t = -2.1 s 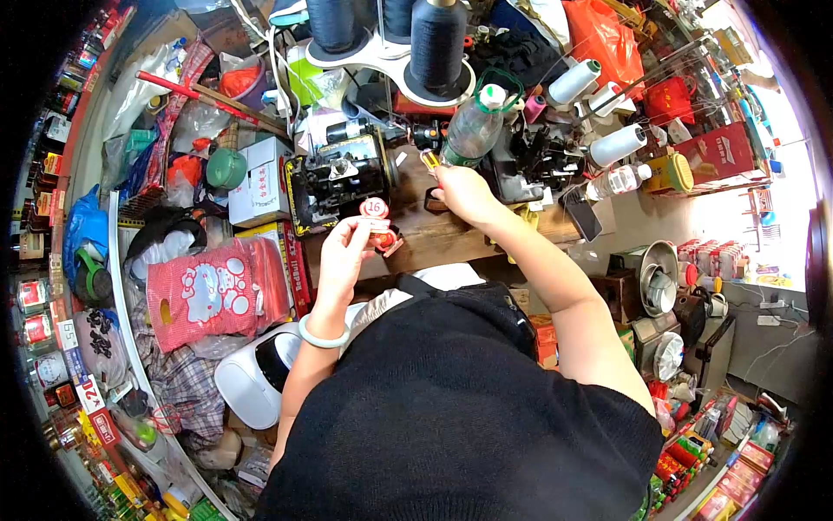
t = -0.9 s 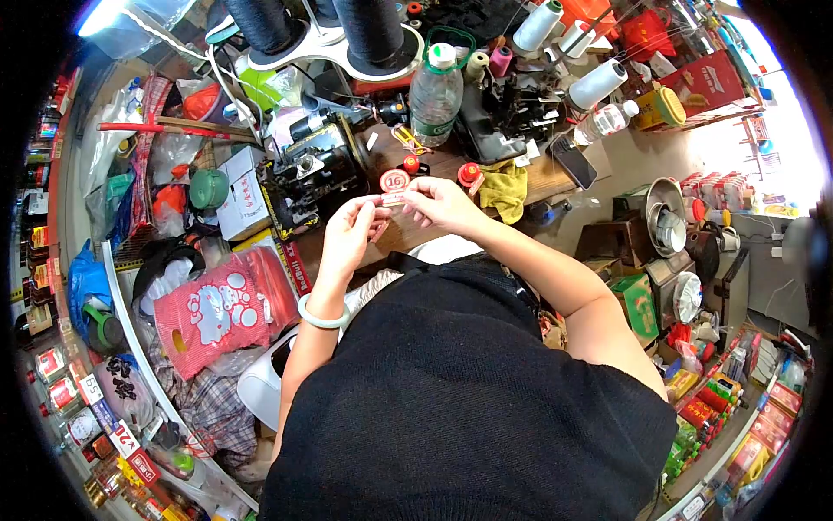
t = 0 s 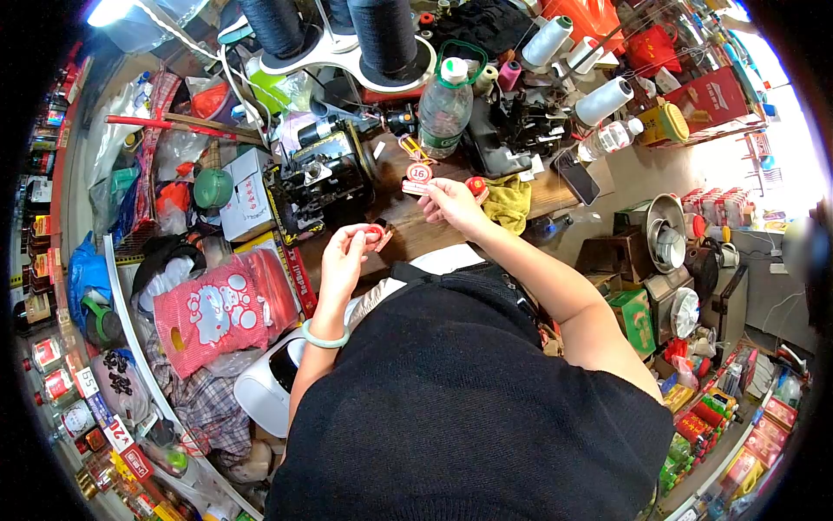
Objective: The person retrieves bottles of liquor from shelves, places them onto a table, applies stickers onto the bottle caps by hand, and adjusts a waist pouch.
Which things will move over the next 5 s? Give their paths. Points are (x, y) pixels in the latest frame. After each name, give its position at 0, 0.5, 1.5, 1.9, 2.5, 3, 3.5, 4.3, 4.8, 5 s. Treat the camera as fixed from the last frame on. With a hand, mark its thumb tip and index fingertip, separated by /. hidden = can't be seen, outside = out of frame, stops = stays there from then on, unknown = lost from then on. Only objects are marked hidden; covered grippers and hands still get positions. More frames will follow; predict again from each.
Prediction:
small dark liquor bottle with red cap: (376, 236) (376, 236) (376, 236) (376, 236) (376, 236) (374, 237) (372, 237) (358, 244) (126, 397) (101, 448)
left hand: (361, 231)/(369, 226) (362, 231)/(370, 226) (360, 233)/(368, 228) (359, 234)/(367, 229) (350, 248)/(352, 242) (380, 247)/(360, 224) (380, 248)/(369, 224) (368, 250)/(359, 243) (112, 411)/(103, 410) (88, 456)/(83, 454)
right hand: (424, 186)/(418, 194) (426, 187)/(420, 194) (426, 192)/(423, 200) (426, 200)/(422, 208) (423, 231)/(422, 227) (435, 164)/(436, 161) (424, 169)/(427, 163) (408, 187)/(410, 173) (407, 182)/(419, 170) (410, 179)/(423, 169)

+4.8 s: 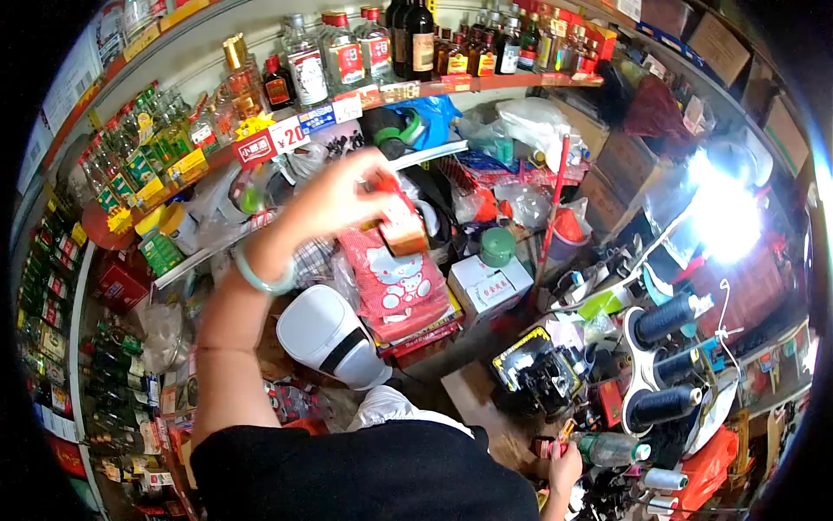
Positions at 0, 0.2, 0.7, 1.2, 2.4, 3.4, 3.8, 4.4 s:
small dark liquor bottle with red cap: (401, 224) (302, 123) (280, 88) (275, 88) (275, 88) (275, 88) (275, 88) hidden
small dark liquor bottle with red cap: (547, 448) (545, 447) (543, 445) (542, 446) (541, 459) (296, 108) (291, 90) (283, 93)
red and white 16 price tag: hidden hidden hidden hidden hidden (305, 92) (292, 75) (282, 82)
left hand: (394, 203)/(392, 187) (297, 97)/(300, 87) (276, 64)/(274, 52) (270, 72)/(264, 60) (269, 60)/(268, 60) (310, 318)/(308, 303) (305, 325)/(300, 311) (305, 328)/(299, 321)
right hand: (557, 444)/(565, 448) (557, 444)/(564, 450) (555, 438)/(563, 438) (552, 440)/(560, 443) (551, 449)/(566, 457) (284, 74)/(303, 70) (274, 65)/(289, 62) (265, 74)/(279, 71)

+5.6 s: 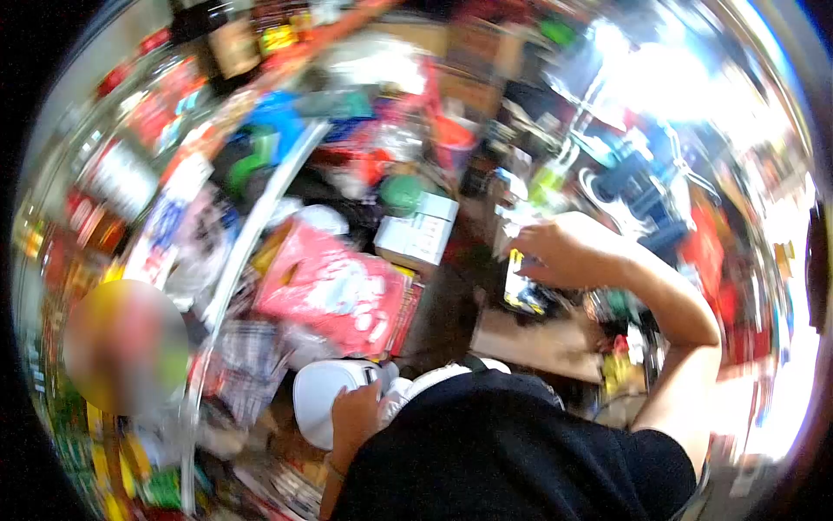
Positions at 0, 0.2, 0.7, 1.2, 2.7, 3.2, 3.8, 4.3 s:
small dark liquor bottle with red cap: hidden (638, 333) (621, 343) (615, 358) (89, 238) stops
left hand: (388, 400)/(377, 385) (424, 375)/(428, 354) (516, 359)/(529, 337) (475, 354)/(473, 337) (349, 433)/(329, 428) (343, 432)/(325, 430) (351, 426)/(339, 420) (405, 425)/(393, 420)
right hand: (520, 275)/(514, 255) (640, 285)/(639, 277) (630, 351)/(638, 337) (621, 346)/(621, 344) (61, 219)/(77, 194) (68, 222)/(79, 195) outside unknown

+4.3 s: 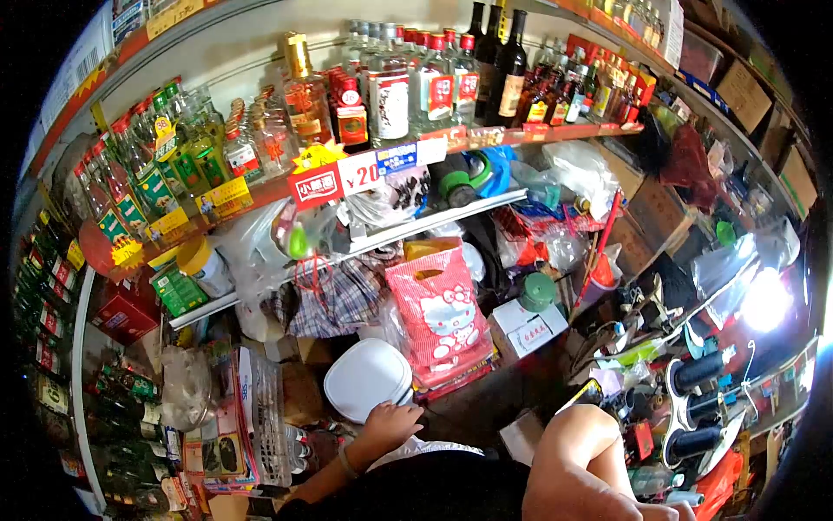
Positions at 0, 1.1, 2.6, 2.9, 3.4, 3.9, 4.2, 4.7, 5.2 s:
left hand: (420, 429)/(416, 418) (432, 479)/(431, 462) (424, 477)/(414, 471) (430, 479)/(418, 470) (435, 478)/(423, 467) (436, 477)/(425, 468) (439, 478)/(429, 467) (443, 470)/(434, 460) (392, 375)/(395, 351)

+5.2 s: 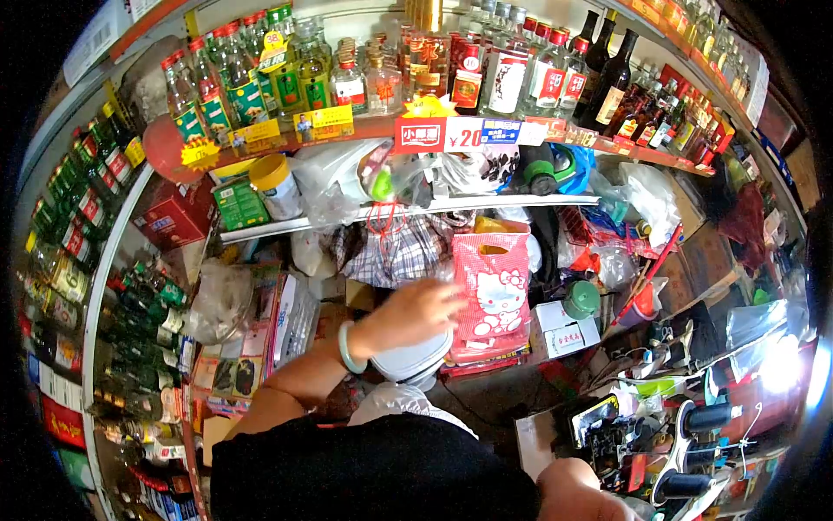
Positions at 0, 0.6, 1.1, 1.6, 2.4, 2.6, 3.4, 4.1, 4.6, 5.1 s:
small clear liquor bottle with gold cap: (384, 86) (384, 86) (384, 86) (384, 86) (384, 86) (384, 86) (377, 88) (425, 140) (551, 399) (542, 511)
small clear liquor bottle with gold cap: hidden hidden hidden hidden hidden hidden hidden (449, 108) (567, 392) (584, 497)
left hand: (455, 328)/(465, 306) (385, 53)/(367, 42) (386, 60)/(362, 55) (391, 60)/(378, 50) (391, 59)/(382, 52) (384, 61)/(379, 60) (387, 52)/(370, 43) (433, 91)/(419, 64) (573, 394)/(580, 374) (592, 505)/(594, 495)
right hand: outside (544, 380)/(539, 378) (504, 366)/(504, 367) (485, 364)/(488, 365) (473, 368)/(474, 370) (481, 371)/(479, 372) (480, 363)/(479, 360) (463, 282)/(492, 260) (524, 403)/(556, 396) (539, 508)/(544, 517)

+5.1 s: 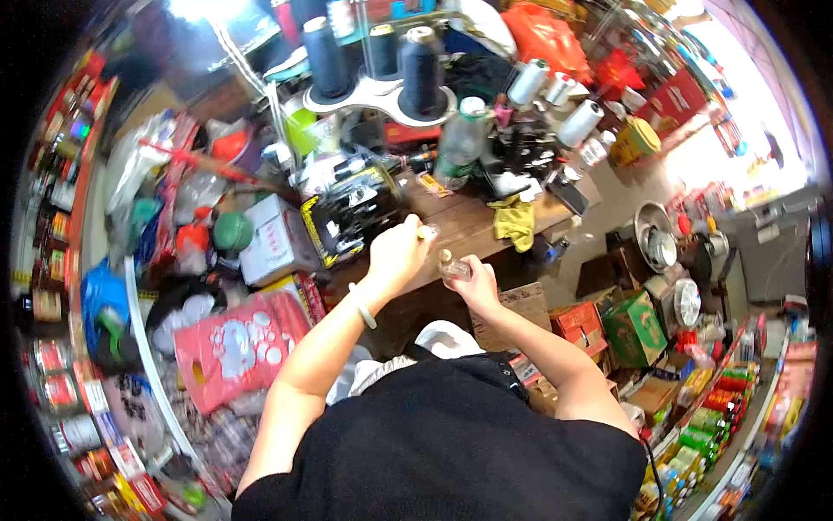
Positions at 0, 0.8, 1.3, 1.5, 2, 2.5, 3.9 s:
small clear liquor bottle with gold cap: (454, 270) (438, 191) (434, 190) (434, 192) (433, 198) (433, 198) hidden
small clear liquor bottle with gold cap: (426, 234) (422, 182) (420, 185) (419, 185) (416, 195) (416, 195) hidden
left hand: (432, 233)/(417, 232) (435, 171)/(424, 166) (427, 185)/(417, 172) (426, 189)/(420, 169) (440, 241)/(439, 210) (262, 349)/(245, 331) unknown
right hand: (447, 280)/(461, 266) (438, 204)/(456, 194) (432, 207)/(449, 194) (429, 206)/(446, 193) (453, 250)/(455, 239) (414, 295)/(414, 290) (356, 373)/(355, 369)

